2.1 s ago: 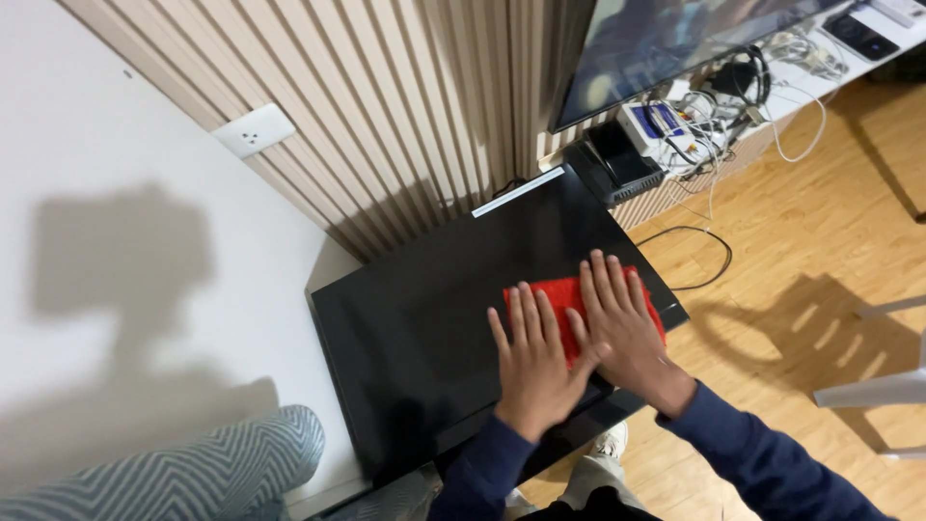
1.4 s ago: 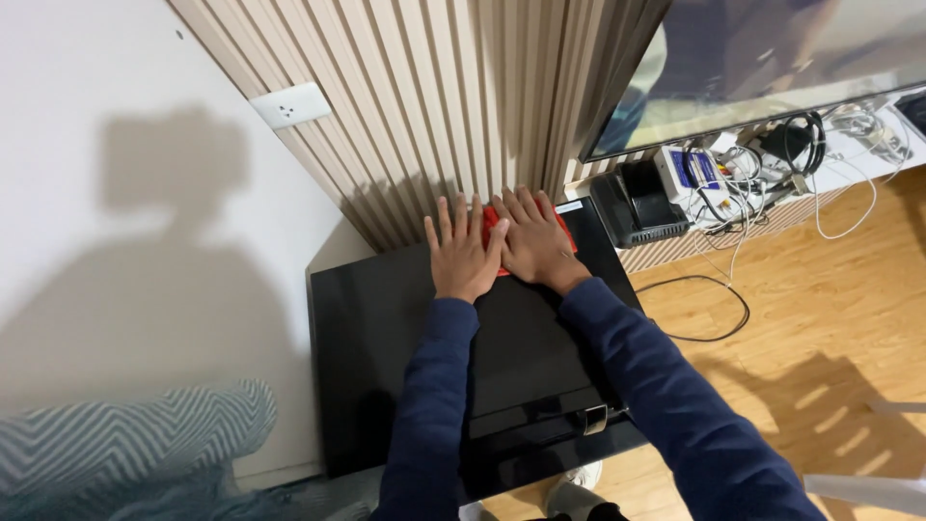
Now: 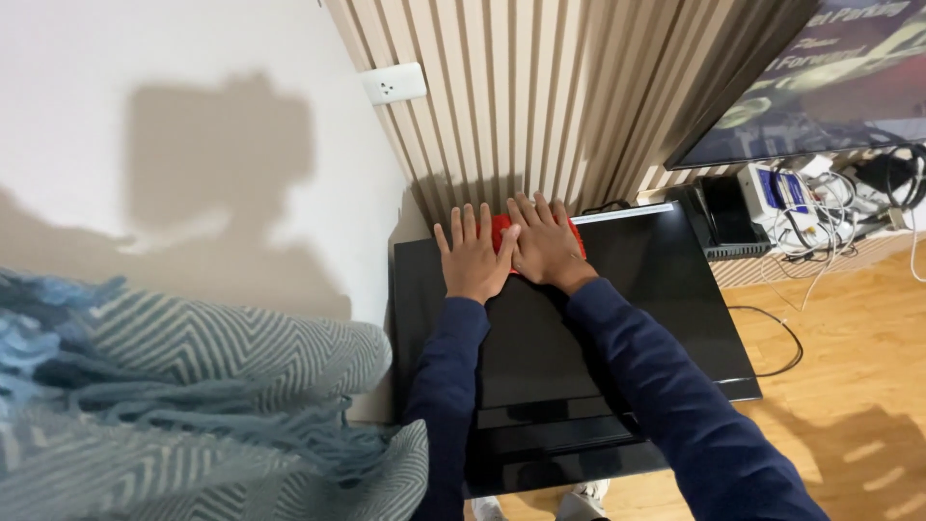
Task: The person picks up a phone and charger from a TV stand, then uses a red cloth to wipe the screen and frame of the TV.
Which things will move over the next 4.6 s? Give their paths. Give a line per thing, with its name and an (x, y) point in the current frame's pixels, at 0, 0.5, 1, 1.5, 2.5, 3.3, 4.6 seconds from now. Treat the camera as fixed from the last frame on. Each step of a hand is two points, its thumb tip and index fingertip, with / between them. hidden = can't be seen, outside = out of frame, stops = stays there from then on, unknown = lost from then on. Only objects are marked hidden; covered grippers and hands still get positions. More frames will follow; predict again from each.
red cloth: (518, 249) (544, 369) (453, 300) (457, 283) (662, 377) (612, 256) (618, 354)
left hand: (518, 231)/(485, 210) (543, 393)/(505, 333) (472, 288)/(432, 266) (462, 273)/(419, 256) (723, 413)/(669, 334) (650, 274)/(603, 237) (647, 389)/(606, 317)
right hand: (508, 241)/(510, 203) (522, 378)/(531, 319) (442, 313)/(436, 265) (449, 304)/(439, 245) (654, 382)/(669, 326) (601, 271)/(620, 226) (659, 319)/(638, 295)

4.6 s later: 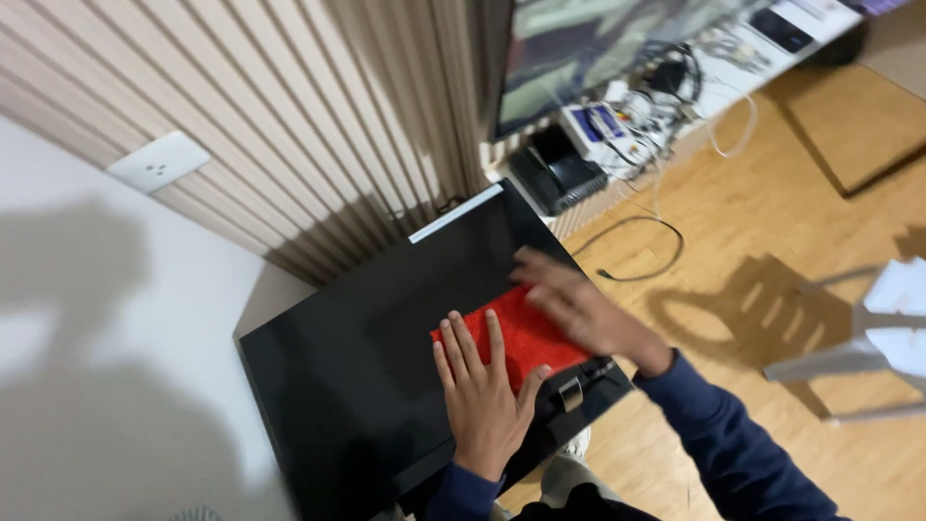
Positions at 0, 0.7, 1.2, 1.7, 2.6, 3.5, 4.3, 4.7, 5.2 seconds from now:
red cloth: (512, 344) (526, 328) (527, 355) (516, 261) (505, 245) (470, 211) (572, 327) (442, 398) (451, 390)
left hand: (549, 366)/(488, 313) (540, 339)/(489, 305) (548, 374)/(518, 324) (537, 284)/(510, 233) (533, 263)/(507, 219) (497, 229)/(469, 184) (595, 375)/(577, 311) (449, 442)/(430, 391) (438, 414)/(415, 378)
right hand: (534, 294)/(511, 276) (577, 161)/(577, 157) (550, 380)/(537, 321) (531, 276)/(521, 228) (541, 262)/(520, 221) (479, 193)/(474, 190) (596, 337)/(587, 287) (422, 429)/(429, 370) (443, 414)/(428, 363)

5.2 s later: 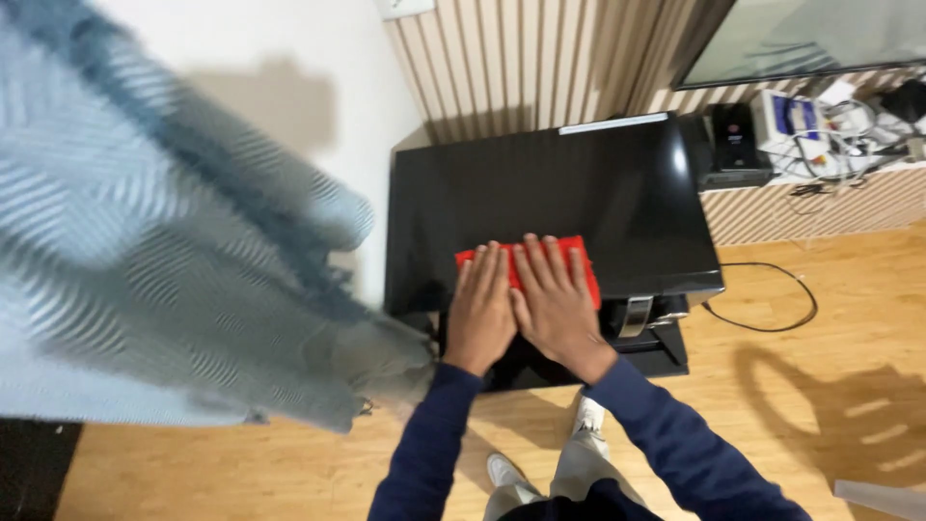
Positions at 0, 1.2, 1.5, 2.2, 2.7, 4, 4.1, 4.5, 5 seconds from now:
red cloth: (527, 279) (463, 272) (469, 261) (655, 258) (547, 258) (467, 173) (431, 173) (441, 176) (621, 162)
left hand: (507, 293)/(505, 252) (465, 291)/(430, 253) (486, 282)/(440, 238) (706, 294)/(672, 236) (563, 302)/(532, 242) (469, 165)/(441, 151) (428, 170)/(411, 155) (443, 181)/(438, 148) (633, 172)/(650, 135)
right hand: (511, 294)/(518, 251) (448, 285)/(444, 242) (457, 280)/(451, 238) (663, 274)/(697, 227) (525, 282)/(536, 223) (467, 183)/(475, 146) (431, 177)/(434, 153) (440, 177)/(443, 158) (641, 176)/(651, 144)

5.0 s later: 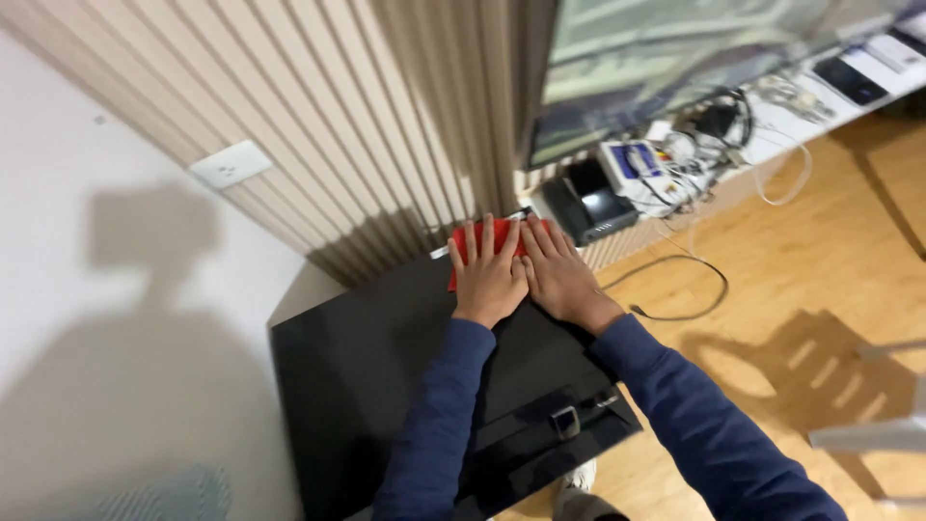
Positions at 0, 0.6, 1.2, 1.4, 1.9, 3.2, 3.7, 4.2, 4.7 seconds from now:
red cloth: (501, 253) (590, 361) (517, 235) (520, 231) (570, 305) (425, 280) (484, 266) (339, 326) (463, 256)
left hand: (514, 262)/(517, 222) (605, 404)/(649, 368) (543, 231)/(546, 228) (528, 213)/(520, 225) (597, 322)/(596, 286) (435, 270)/(405, 256) (493, 266)/(469, 237) (355, 346)/(314, 336) (477, 273)/(460, 234)
right hand: (523, 262)/(521, 228) (602, 412)/(615, 391) (529, 252)/(541, 243) (513, 229)/(531, 233) (575, 337)/(595, 327) (442, 303)/(431, 262) (498, 289)/(497, 247) (353, 332)/(344, 297) (473, 252)/(472, 227)

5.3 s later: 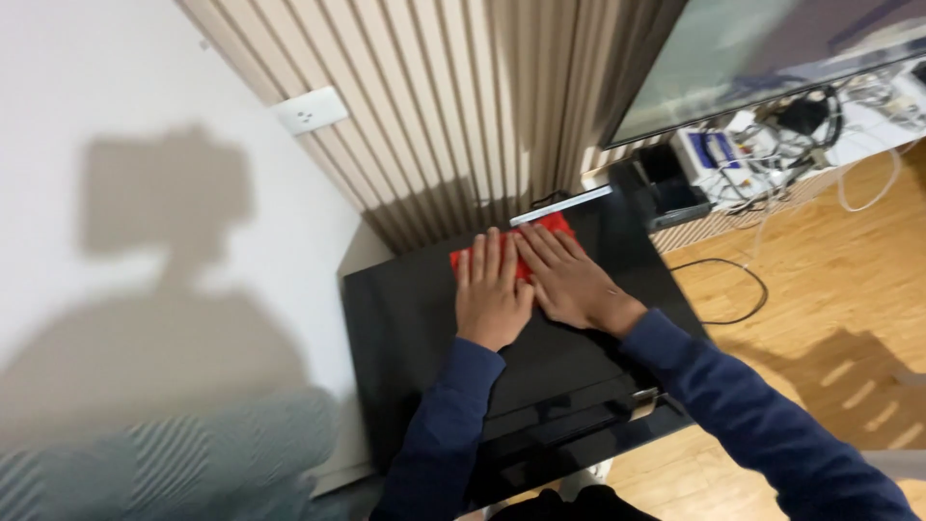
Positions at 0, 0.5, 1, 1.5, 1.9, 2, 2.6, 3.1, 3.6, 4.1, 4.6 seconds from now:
red cloth: (515, 253) (405, 303) (622, 279) (540, 354) (418, 405) (445, 407) (643, 364) (492, 382) (425, 419) (626, 363) (644, 338)
left hand: (520, 285)/(511, 239) (419, 336)/(380, 303) (634, 304)/(611, 253) (540, 387)/(521, 335) (428, 439)/(394, 401) (461, 438)/(421, 397) (654, 398)/(651, 342) (518, 415)/(470, 367) (436, 450)/(402, 409) (646, 390)/(643, 336) (671, 375)/(653, 306)
right hand: (532, 281)/(514, 239) (422, 323)/(398, 287) (640, 294)/(627, 250) (545, 384)/(547, 330) (429, 439)/(413, 386) (461, 438)/(449, 379) (653, 395)/(656, 339) (503, 394)/(502, 332) (430, 446)/(421, 387) (645, 377)/(661, 322) (614, 357)/(623, 295)

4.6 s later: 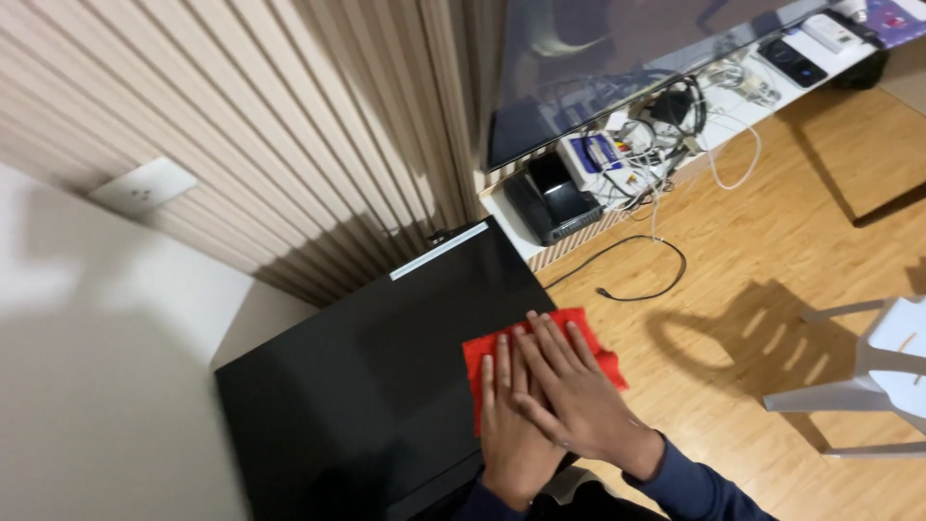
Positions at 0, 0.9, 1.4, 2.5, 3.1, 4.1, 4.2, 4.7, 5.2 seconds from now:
red cloth: (541, 370) (363, 450) (527, 329) (585, 411) (509, 266) (408, 341) (469, 330) (511, 289) (486, 244)
left hand: (575, 399)/(544, 336) (390, 478)/(325, 441) (559, 365)/(531, 299) (590, 377)/(598, 377) (499, 259)/(508, 243) (382, 354)/(381, 314) (475, 335)/(447, 294) (554, 279)/(550, 250) (523, 231)/(506, 207)
right hand: (512, 399)/(513, 330) (371, 481)/(370, 413) (564, 356)/(555, 306) (601, 398)/(631, 368) (479, 281)/(516, 237) (389, 397)/(378, 318) (440, 374)/(455, 297) (509, 318)/(546, 287) (496, 271)/(516, 235)

